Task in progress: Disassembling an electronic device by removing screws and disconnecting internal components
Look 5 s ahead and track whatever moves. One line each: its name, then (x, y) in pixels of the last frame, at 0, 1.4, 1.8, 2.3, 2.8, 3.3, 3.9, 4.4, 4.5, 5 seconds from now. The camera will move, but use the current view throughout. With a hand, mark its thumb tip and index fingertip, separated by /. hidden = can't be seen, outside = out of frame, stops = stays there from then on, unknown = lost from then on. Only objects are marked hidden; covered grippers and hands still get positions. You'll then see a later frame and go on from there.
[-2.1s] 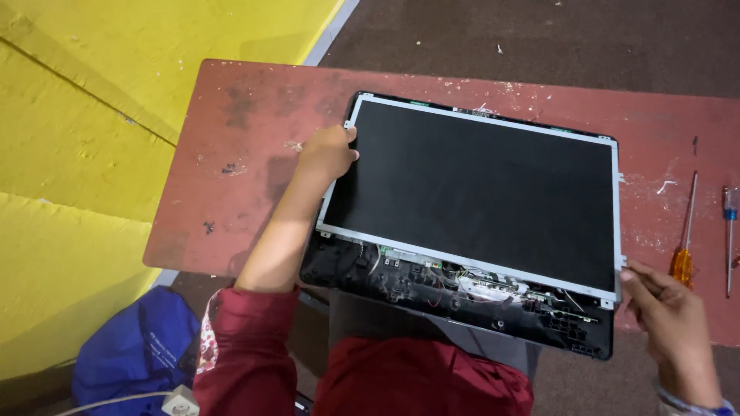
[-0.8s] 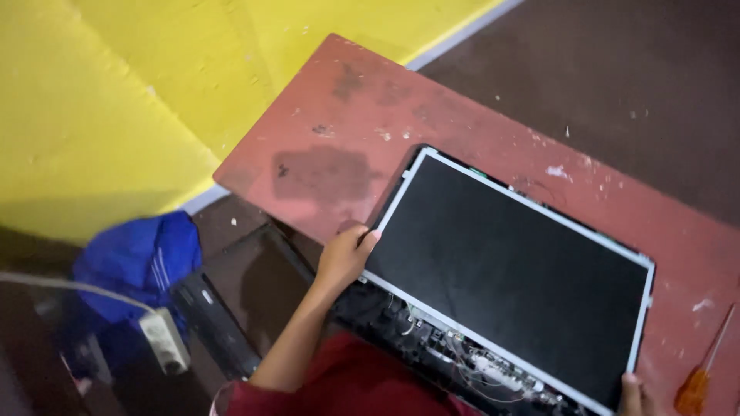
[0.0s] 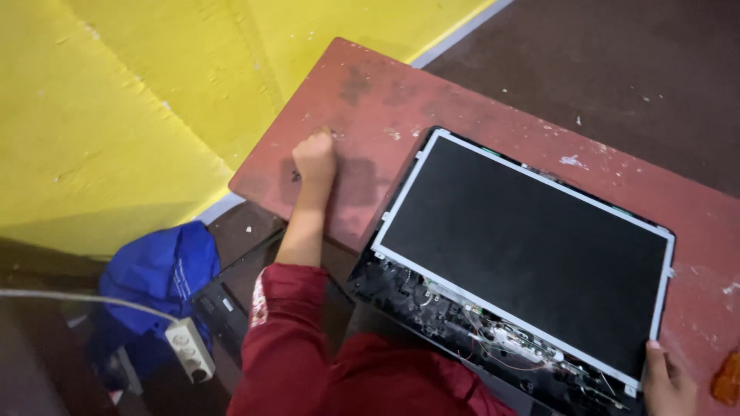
laptop screen assembly: (515, 275) (519, 255) stops
long screwdriver with translucent orange handle: (728, 376) hidden outside outside outside outside outside (712, 404) (721, 407) (717, 402)
tiny screw: hidden hidden hidden (533, 288) (545, 295) (549, 303) hidden hidden hidden hidden
left hand: (323, 136)/(323, 139) (511, 265)/(510, 271) (524, 279)/(517, 285) (529, 283)/(525, 290) (544, 289)/(540, 294) (549, 307)/(547, 303) (531, 281)/(544, 271) (689, 398)/(693, 389) outside/(679, 397) outside/(665, 393)

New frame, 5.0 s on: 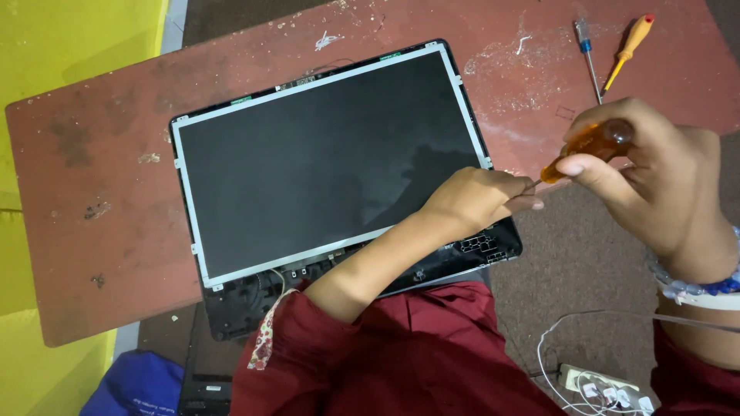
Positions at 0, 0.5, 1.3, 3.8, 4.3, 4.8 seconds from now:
long screwdriver with translucent orange handle: (553, 173) (550, 171) (546, 183) (513, 136) (423, 200) (398, 215)
left hand: (538, 207)/(518, 198) (536, 204)/(513, 198) (514, 208)/(516, 194) (128, 197)/(134, 187) (237, 252)/(248, 251) (249, 261)/(262, 255)
right hand: (554, 161)/(573, 140) (560, 181)/(562, 128) (516, 192)/(526, 185) (528, 113)/(512, 112) (409, 207)/(410, 203) (372, 213)/(375, 217)

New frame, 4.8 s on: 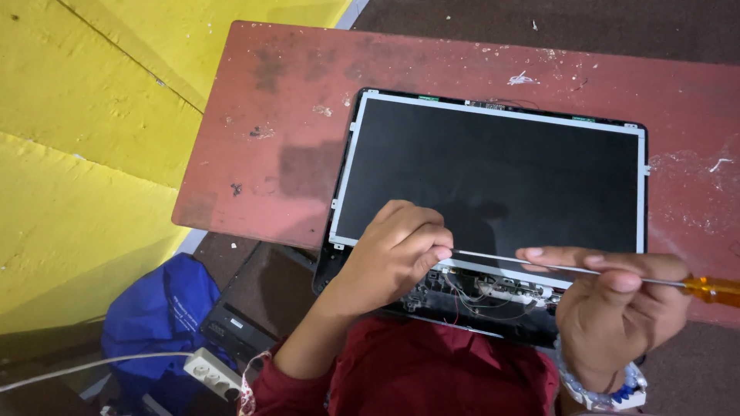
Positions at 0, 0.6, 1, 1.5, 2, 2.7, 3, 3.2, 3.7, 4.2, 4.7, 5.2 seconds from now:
long screwdriver with translucent orange handle: (642, 280) (377, 189) (331, 203) (337, 205) (304, 224) (337, 176) (322, 193) (314, 202) (333, 208) stops
left hand: (442, 247)/(447, 246) (346, 242)/(345, 236) (336, 244)/(336, 240) (340, 244)/(339, 242) (347, 248)/(345, 243) (357, 217)/(358, 209) (327, 209)/(333, 199) (312, 216)/(310, 208) (319, 223)/(325, 216) (330, 218)/(329, 216) (330, 219)/(329, 217) (321, 224)/(324, 225)
right hand: (624, 266)/(592, 267) (346, 213)/(350, 224) (319, 223)/(328, 229) (324, 224)/(334, 227) (315, 243)/(330, 243) (349, 218)/(333, 191) (337, 222)/(324, 181) (335, 224)/(319, 195) (340, 225)/(329, 200) (338, 221)/(325, 200) (338, 220)/(324, 200) (338, 235)/(336, 228)

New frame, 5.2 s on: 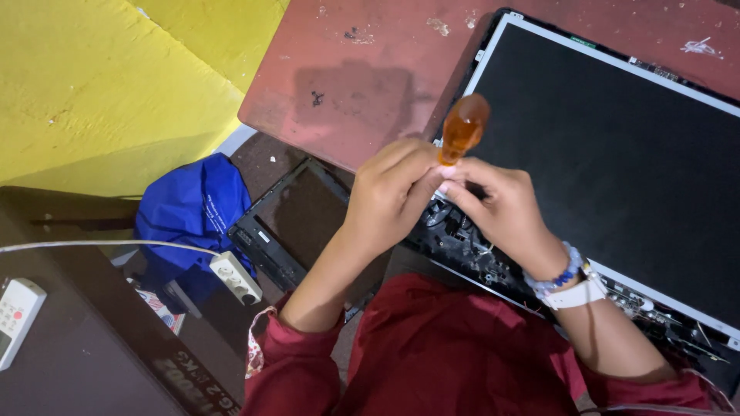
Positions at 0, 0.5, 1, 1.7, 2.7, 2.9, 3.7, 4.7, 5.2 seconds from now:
long screwdriver with translucent orange handle: (452, 153) (440, 158) (454, 171) (467, 161) (470, 150) (457, 156) (434, 155) (463, 190) (667, 221)
left hand: (447, 166)/(448, 168) (450, 168)/(448, 160) (442, 178)/(450, 169) outside/(571, 357) (436, 195)/(406, 170) (427, 192)/(400, 174) (431, 194)/(422, 185) (349, 83)/(343, 83) (337, 42)/(329, 38)
right hand: (441, 182)/(443, 174) (429, 188)/(436, 183) (436, 194)/(442, 192) (431, 187)/(430, 183) (421, 172)/(424, 177) (417, 176)/(421, 182) (427, 182)/(424, 166) (427, 195)/(462, 202) (611, 203)/(606, 208)

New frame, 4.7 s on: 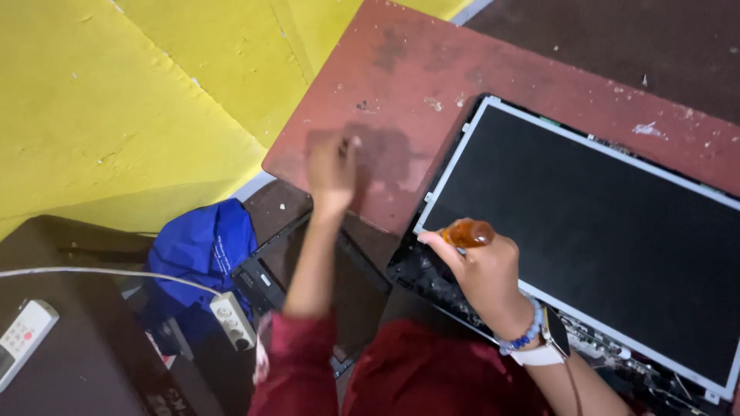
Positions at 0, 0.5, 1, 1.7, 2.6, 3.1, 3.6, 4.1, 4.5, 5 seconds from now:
laptop screen assembly: (584, 254) (584, 254) (584, 254) (615, 265) (632, 254) stops
long screwdriver with translucent orange handle: (453, 236) (629, 270) (737, 369) outside (625, 108) (618, 118) (624, 119) (642, 112) (663, 102) (574, 57)
tiny screw: hidden hidden hidden hidden hidden (511, 86) (519, 83) (532, 82) hidden hidden
left hand: (361, 146)/(356, 145) (353, 114)/(347, 110) (352, 119)/(354, 110) (474, 221)/(471, 228) (496, 78)/(502, 74) (504, 81)/(512, 80) (516, 81)/(520, 78) (534, 82)/(535, 77) (529, 71)/(532, 60) (536, 111)/(522, 113)
right hand: (423, 239)/(453, 246) (582, 254)/(577, 257) (733, 347)/(708, 353) outside (606, 94)/(604, 104) (600, 98)/(593, 105) (605, 98)/(596, 104) (624, 94)/(614, 100) (635, 89)/(619, 104) (553, 68)/(561, 79)

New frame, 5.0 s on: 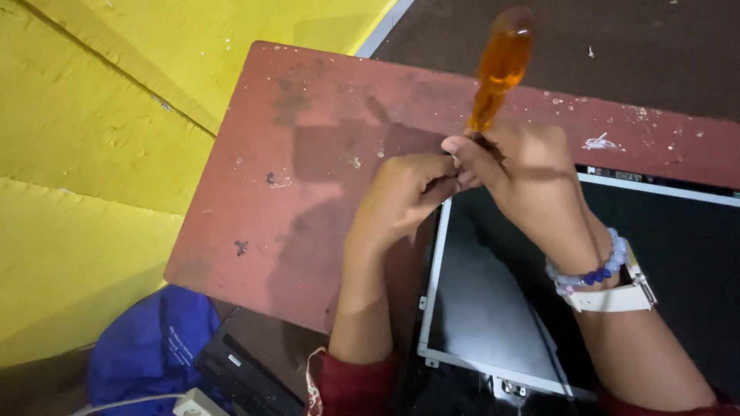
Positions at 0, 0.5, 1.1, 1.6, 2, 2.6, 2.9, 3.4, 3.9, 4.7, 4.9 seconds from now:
long screwdriver with translucent orange handle: (478, 125) (482, 123) (482, 124) (479, 131) (476, 128) (474, 119) (472, 129) (485, 124) (474, 131) (491, 125) (494, 113)
left hand: (452, 185)/(435, 192) (445, 183)/(426, 190) (450, 183)/(433, 188) (458, 186)/(438, 193) (433, 178)/(439, 167) (252, 191)/(251, 179) (245, 185)/(248, 182) (255, 180)/(252, 182) (258, 177)/(254, 182) (267, 185)/(265, 177) (265, 183)/(263, 186)
right hand: (453, 145)/(469, 151) (449, 143)/(460, 150) (450, 141)/(457, 151) (446, 156)/(463, 152) (446, 157)/(456, 146) (452, 165)/(440, 165) (441, 167)/(458, 163) (445, 157)/(454, 166) (439, 174)/(452, 150) (452, 143)/(472, 165) (453, 140)/(470, 154)

